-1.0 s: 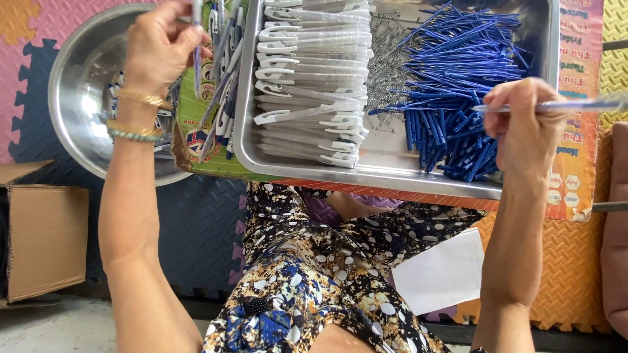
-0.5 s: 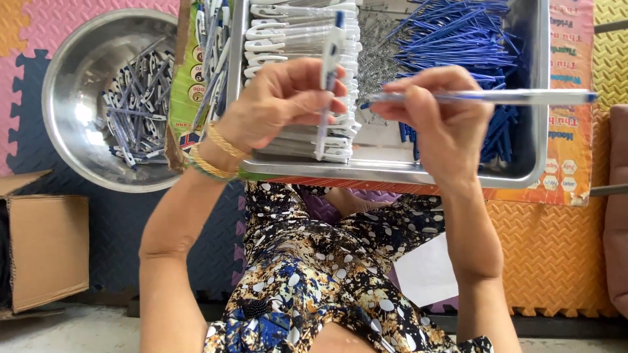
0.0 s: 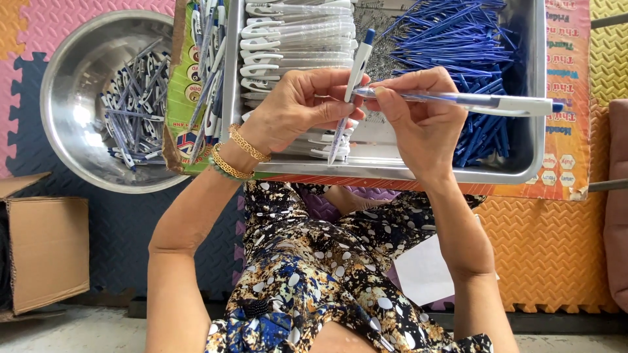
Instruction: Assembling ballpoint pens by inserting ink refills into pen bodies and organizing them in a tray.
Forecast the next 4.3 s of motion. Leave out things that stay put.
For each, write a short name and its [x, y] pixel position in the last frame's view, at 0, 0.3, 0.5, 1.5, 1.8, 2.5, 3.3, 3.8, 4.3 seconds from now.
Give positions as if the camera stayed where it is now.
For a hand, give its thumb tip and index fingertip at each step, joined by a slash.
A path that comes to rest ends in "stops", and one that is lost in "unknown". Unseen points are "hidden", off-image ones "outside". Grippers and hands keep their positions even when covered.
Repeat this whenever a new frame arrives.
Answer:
white and clear ballpoint pen: [351, 95] [355, 94] [353, 96] [359, 93] [360, 96] [364, 99] [360, 108] [380, 119] [353, 142]
ballpoint pen with blue ends: [459, 100] [462, 103] [464, 98] [468, 99] [466, 99] [467, 109] [414, 156] [489, 34] [572, 43]
left hand: [349, 115]/[364, 79] [353, 115]/[364, 83] [351, 113]/[366, 82] [360, 114]/[371, 78] [359, 112]/[372, 80] [366, 118]/[376, 82] [366, 105]/[374, 83] [384, 133]/[410, 103] [358, 147]/[386, 103]
right hand: [379, 96]/[399, 87] [381, 93]/[403, 87] [385, 89]/[404, 84] [384, 88]/[408, 85] [384, 90]/[409, 87] [385, 94]/[411, 93] [372, 108]/[379, 116] [433, 69]/[422, 74] [538, 47]/[532, 57]

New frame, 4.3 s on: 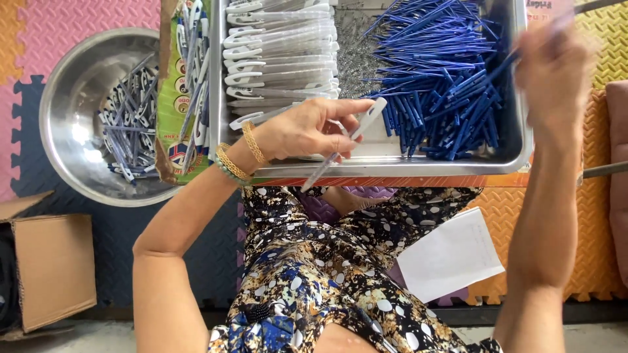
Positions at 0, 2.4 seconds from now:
ballpoint pen with blue ends: [561, 27] [505, 19]
right hand: [527, 34]/[522, 45] [506, 39]/[508, 12]

